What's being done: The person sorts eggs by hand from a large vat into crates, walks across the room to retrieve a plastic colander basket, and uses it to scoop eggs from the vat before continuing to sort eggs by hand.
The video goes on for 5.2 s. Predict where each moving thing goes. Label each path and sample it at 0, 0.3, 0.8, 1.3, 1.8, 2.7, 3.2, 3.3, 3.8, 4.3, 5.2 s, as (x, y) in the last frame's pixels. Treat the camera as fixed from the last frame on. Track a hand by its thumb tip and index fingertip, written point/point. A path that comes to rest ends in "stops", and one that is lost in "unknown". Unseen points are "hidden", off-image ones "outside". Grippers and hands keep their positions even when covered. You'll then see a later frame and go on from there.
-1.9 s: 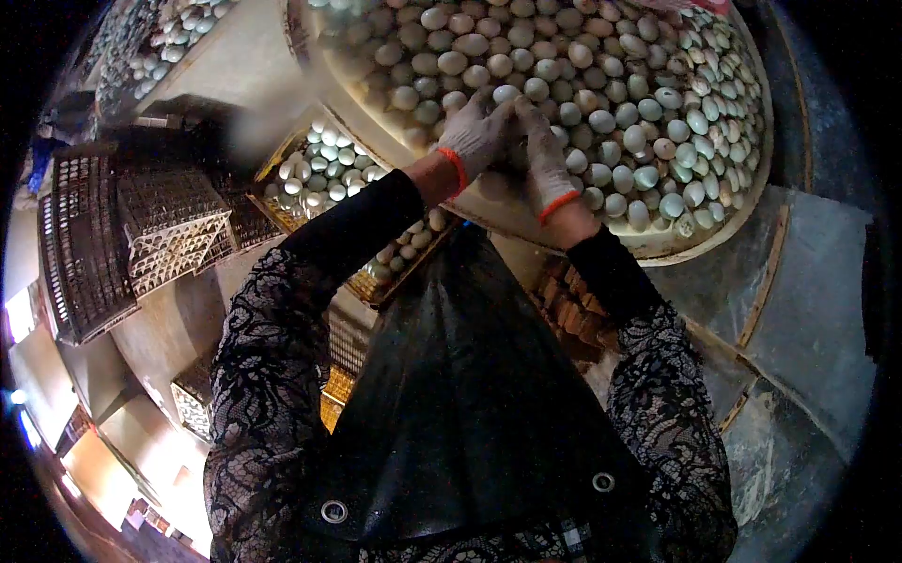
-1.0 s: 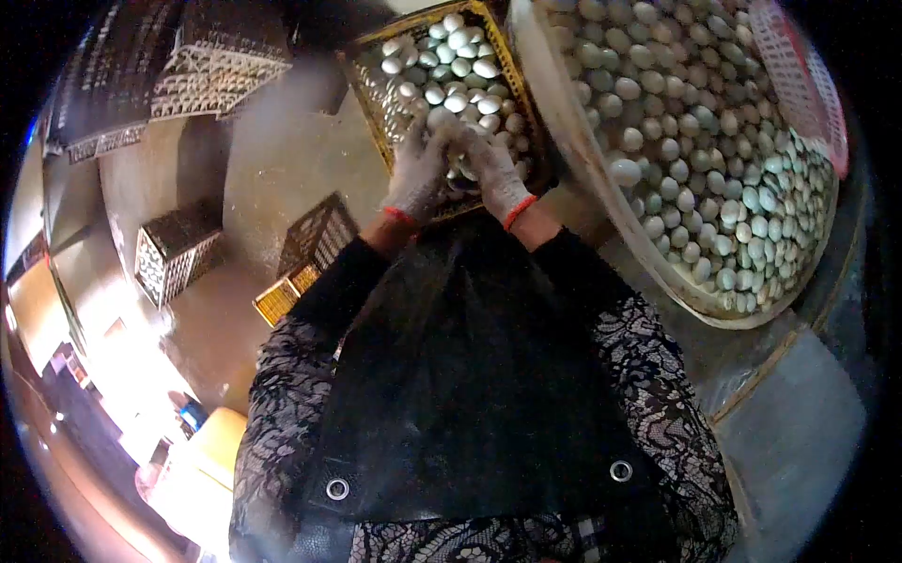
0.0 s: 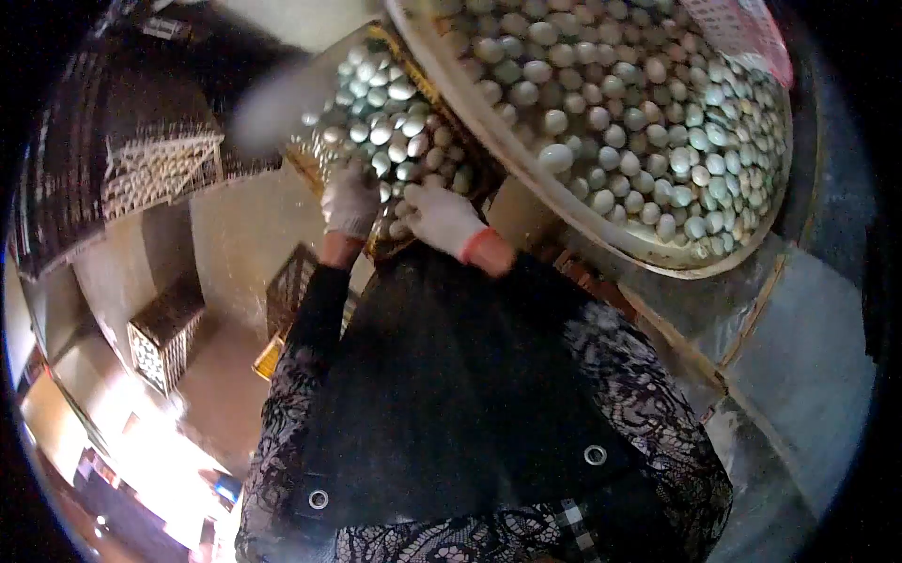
handful of eggs: hidden hidden (583, 144) (589, 142) (593, 86) (341, 164) hidden hidden hidden hidden hidden
handful of eggs: hidden hidden hidden hidden hidden hidden hidden hidden hidden (583, 156) (593, 132)
left hand: (375, 177)/(370, 156) (554, 145)/(560, 104) (571, 163)/(575, 104) (611, 155)/(603, 107) (630, 110)/(614, 43) (357, 166)/(336, 161) (333, 164)/(326, 153) (333, 160)/(326, 151) (428, 93)/(440, 70) (564, 176)/(577, 113) (632, 139)/(587, 110)
right hand: (413, 213)/(417, 201) (611, 180)/(613, 154) (596, 156)/(589, 133) (626, 121)/(598, 122) (570, 116)/(609, 53) (337, 163)/(359, 149) (343, 173)/(356, 146) (359, 175)/(365, 144) (553, 178)/(549, 157) (598, 169)/(595, 141) (616, 137)/(578, 123)

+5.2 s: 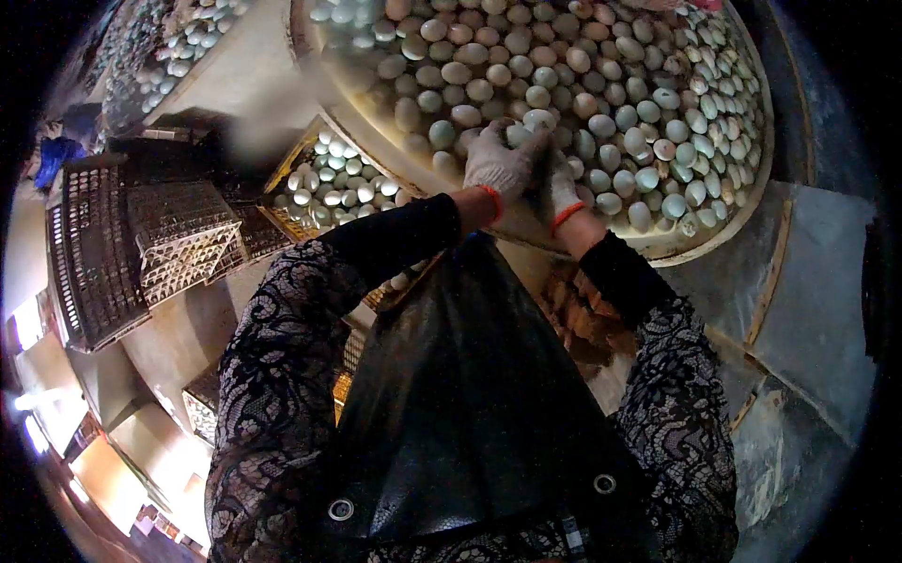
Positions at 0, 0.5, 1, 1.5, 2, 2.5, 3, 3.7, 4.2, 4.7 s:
handful of eggs: (524, 144) (537, 125) (304, 193) (336, 158) hidden hidden hidden hidden hidden hidden
handful of eggs: hidden hidden hidden hidden hidden hidden (501, 137) (525, 110) (504, 90) (314, 209)
left hand: (547, 138)/(505, 126) (566, 144)/(526, 106) (316, 183)/(302, 175) (341, 151)/(323, 148) (331, 151)/(314, 139) (456, 163)/(461, 107) (500, 143)/(491, 116) (526, 102)/(506, 92) (513, 117)/(474, 70) (319, 212)/(302, 197)
right hand: (554, 138)/(519, 138) (567, 122)/(540, 111) (311, 165)/(314, 165) (329, 153)/(338, 141) (348, 173)/(356, 150) (527, 173)/(521, 151) (519, 119)/(506, 122) (539, 102)/(506, 96) (528, 101)/(512, 85) (323, 204)/(321, 188)

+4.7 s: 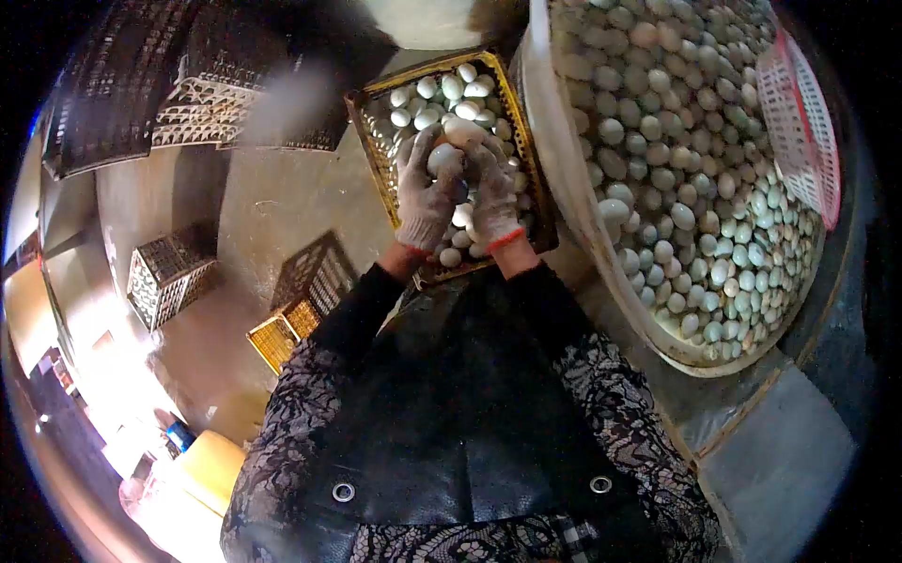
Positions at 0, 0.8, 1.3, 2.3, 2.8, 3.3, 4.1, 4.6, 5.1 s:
handful of eggs: (451, 152) (446, 104) hidden hidden hidden hidden hidden hidden hidden
handful of eggs: hidden hidden hidden hidden (615, 193) (641, 206) (638, 220) (632, 226) (639, 227)
left hand: (459, 160)/(443, 130) (446, 109)/(446, 85) (455, 110)/(463, 86) (631, 167)/(641, 145) (612, 187)/(626, 171) (655, 243)/(652, 167) (653, 255)/(647, 203) (641, 234)/(639, 201) (659, 231)/(651, 203)
right hand: (471, 156)/(469, 136) (449, 103)/(469, 106) (466, 101)/(478, 90) (656, 248)/(662, 226) (618, 199)/(616, 177) (659, 190)/(630, 175) (655, 202)/(629, 184) (671, 204)/(637, 193) (683, 207)/(646, 196)

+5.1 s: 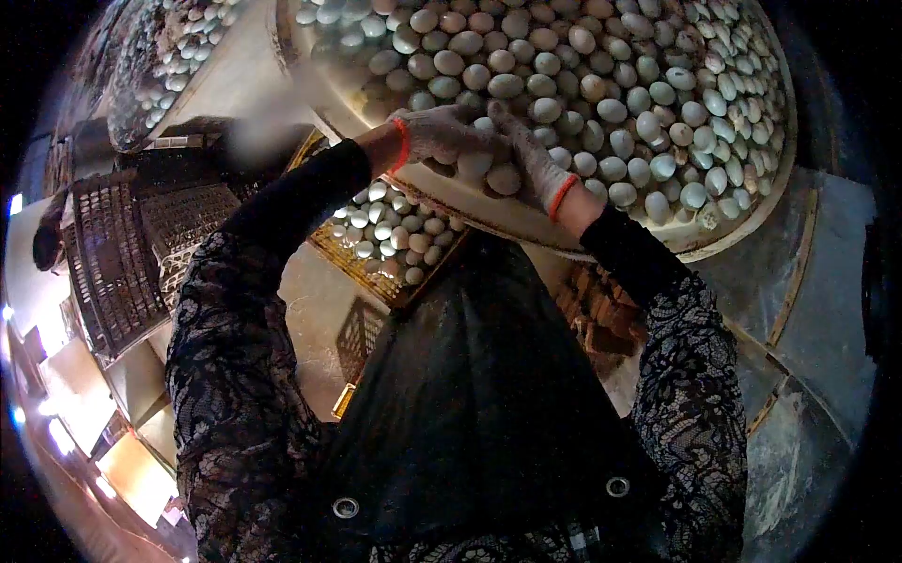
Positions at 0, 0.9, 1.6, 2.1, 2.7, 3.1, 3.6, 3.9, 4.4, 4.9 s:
handful of eggs: (482, 158) (479, 147) (318, 262) (424, 213) (426, 203) hidden hidden hidden hidden hidden
left hand: (498, 146)/(492, 124) (507, 110)/(477, 99) (308, 231)/(304, 208) (420, 204)/(412, 180) (409, 189)/(406, 164) (409, 200)/(410, 173) (379, 197)/(370, 176) (466, 171)/(461, 108) (511, 155)/(487, 108) (501, 113)/(503, 101)
right hand: (497, 105)/(470, 126) (469, 147)/(462, 128) (307, 256)/(297, 220) (441, 188)/(436, 188) (434, 214)/(444, 192) (415, 225)/(416, 193) (459, 206)/(452, 181) (542, 154)/(538, 129) (524, 104)/(501, 113) (514, 141)/(505, 114)

